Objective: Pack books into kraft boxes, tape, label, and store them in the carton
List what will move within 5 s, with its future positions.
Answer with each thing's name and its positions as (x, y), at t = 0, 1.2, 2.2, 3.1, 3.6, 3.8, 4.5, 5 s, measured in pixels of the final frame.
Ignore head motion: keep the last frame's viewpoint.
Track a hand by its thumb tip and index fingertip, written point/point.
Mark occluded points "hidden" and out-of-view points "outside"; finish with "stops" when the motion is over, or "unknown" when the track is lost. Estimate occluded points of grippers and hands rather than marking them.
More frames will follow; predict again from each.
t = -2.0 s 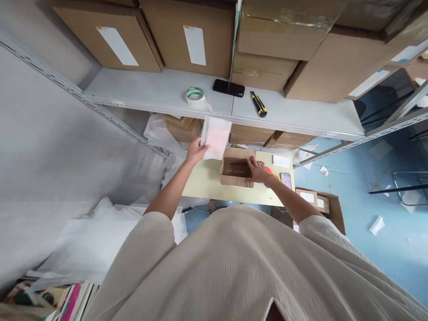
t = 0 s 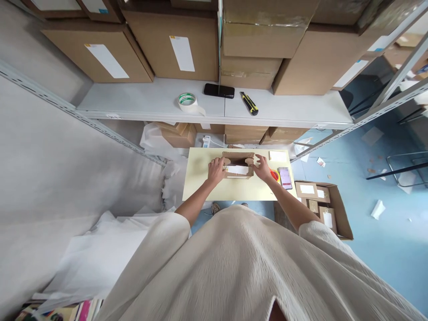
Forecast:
blue and orange tape dispenser: (273, 176) (269, 172) (268, 161) (249, 163) stops
left hand: (225, 170)/(225, 158) (229, 174)/(230, 164) (228, 175)/(231, 166) (230, 164)/(230, 160) (238, 161)/(233, 155) (235, 160)/(227, 155) (219, 160)/(209, 157) (215, 163)/(205, 160)
right hand: (251, 165)/(254, 154) (263, 177)/(264, 170) (273, 158)/(271, 163) (253, 171)/(254, 162) (253, 172)/(254, 162) (253, 172)/(253, 163) (258, 169)/(256, 161) (256, 169)/(255, 161)

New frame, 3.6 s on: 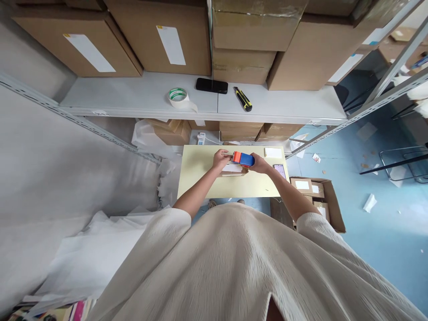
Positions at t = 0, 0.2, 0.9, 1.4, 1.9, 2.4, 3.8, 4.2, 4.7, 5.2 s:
blue and orange tape dispenser: (243, 160) (241, 159) (240, 158) (241, 158) (236, 160) (235, 160) (236, 160) (245, 159) (264, 160) (268, 162)
left hand: (232, 158)/(228, 153) (229, 158)/(222, 152) (214, 158)/(203, 154) (209, 161)/(199, 158) (208, 164)/(199, 161) (212, 166)/(206, 161) (223, 173)/(225, 157) stops
right hand: (247, 169)/(249, 159) (247, 169)/(248, 160) (253, 166)/(250, 158) (251, 166)/(249, 159) (247, 167)/(245, 159) (246, 168)/(244, 160) (247, 168)/(244, 160) (256, 166)/(252, 159) (275, 167)/(270, 160) (278, 169)/(273, 162)

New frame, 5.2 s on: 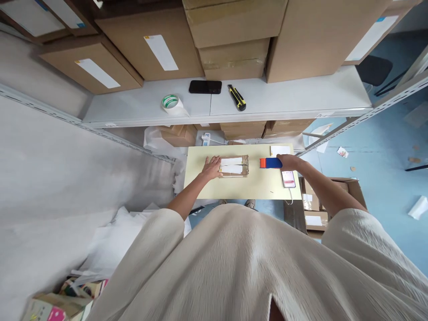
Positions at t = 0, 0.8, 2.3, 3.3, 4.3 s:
blue and orange tape dispenser: (270, 163) (258, 168) (263, 171) (265, 169) (261, 163)
left hand: (223, 175)/(223, 158) (223, 175)/(222, 157) (218, 177)/(216, 164) (224, 182)/(224, 167) (223, 180)/(223, 168)
right hand: (282, 170)/(277, 162) (262, 174)/(261, 165) (245, 175)/(245, 171) (252, 174)/(251, 167) (268, 163)/(266, 164)

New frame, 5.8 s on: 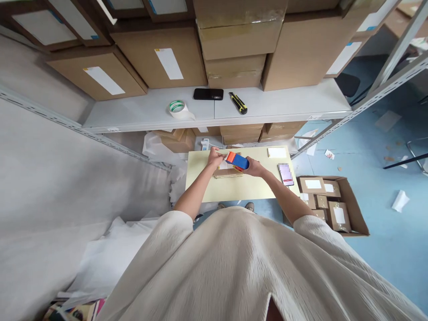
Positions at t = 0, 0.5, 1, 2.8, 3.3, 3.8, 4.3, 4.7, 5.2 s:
blue and orange tape dispenser: (237, 161) (261, 172) (257, 184) (250, 184) (252, 181) (256, 177) (253, 181) stops
left hand: (227, 156)/(220, 150) (240, 156)/(237, 148) (248, 162)/(248, 157) (241, 175)/(241, 170) (237, 174)/(242, 165) (239, 167)/(240, 157) (241, 160)/(238, 149) (239, 157)/(232, 147) (240, 173)/(238, 158)
right hand: (239, 171)/(244, 164) (257, 179)/(265, 177) (253, 193)/(258, 190) (247, 190)/(250, 189) (249, 188)/(251, 186) (256, 183)/(256, 182) (253, 187)/(251, 186) stops

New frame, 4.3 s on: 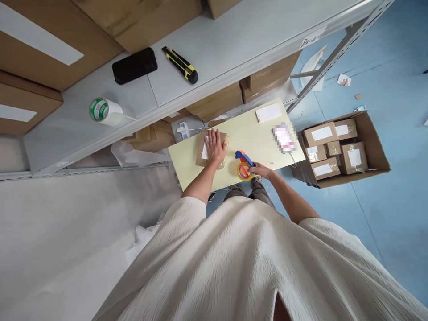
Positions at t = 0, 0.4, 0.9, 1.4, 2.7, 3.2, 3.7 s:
blue and orange tape dispenser: (245, 164) (247, 166) (246, 163) (243, 156) (246, 158) (248, 159) (255, 167)
left hand: (226, 141)/(218, 129) (223, 137)/(211, 128) (229, 158)/(222, 140) (229, 153)/(221, 138) (225, 160)/(223, 140) (228, 151)/(214, 136) (217, 135)/(199, 137)
right hand: (247, 171)/(246, 168) (248, 173)/(247, 168) (247, 171)/(246, 166) (245, 163)/(243, 160) (247, 164)/(248, 161) (249, 164)/(249, 161) (258, 173)/(256, 170)

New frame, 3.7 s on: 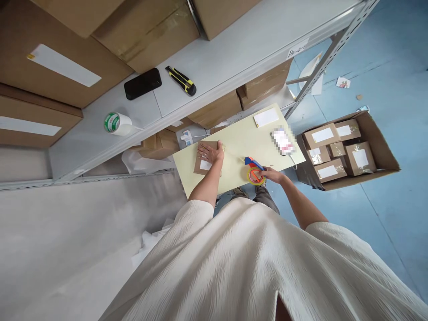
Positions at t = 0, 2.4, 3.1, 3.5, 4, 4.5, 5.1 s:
small kraft box: (208, 158) (215, 152) (209, 157) stops
blue and orange tape dispenser: (255, 170) (261, 168) (244, 167) (242, 169) (240, 166) (238, 169) (253, 152)
left hand: (218, 141)/(200, 144) (231, 153)/(221, 141) (223, 150)/(207, 144) (223, 151)/(211, 143) (222, 150)/(211, 143) stops
right hand: (258, 175)/(256, 172) (260, 173)/(259, 169) (249, 174)/(245, 170) (246, 175)/(242, 171) (241, 170)/(241, 166) (238, 173)/(239, 167) (252, 150)/(257, 152)

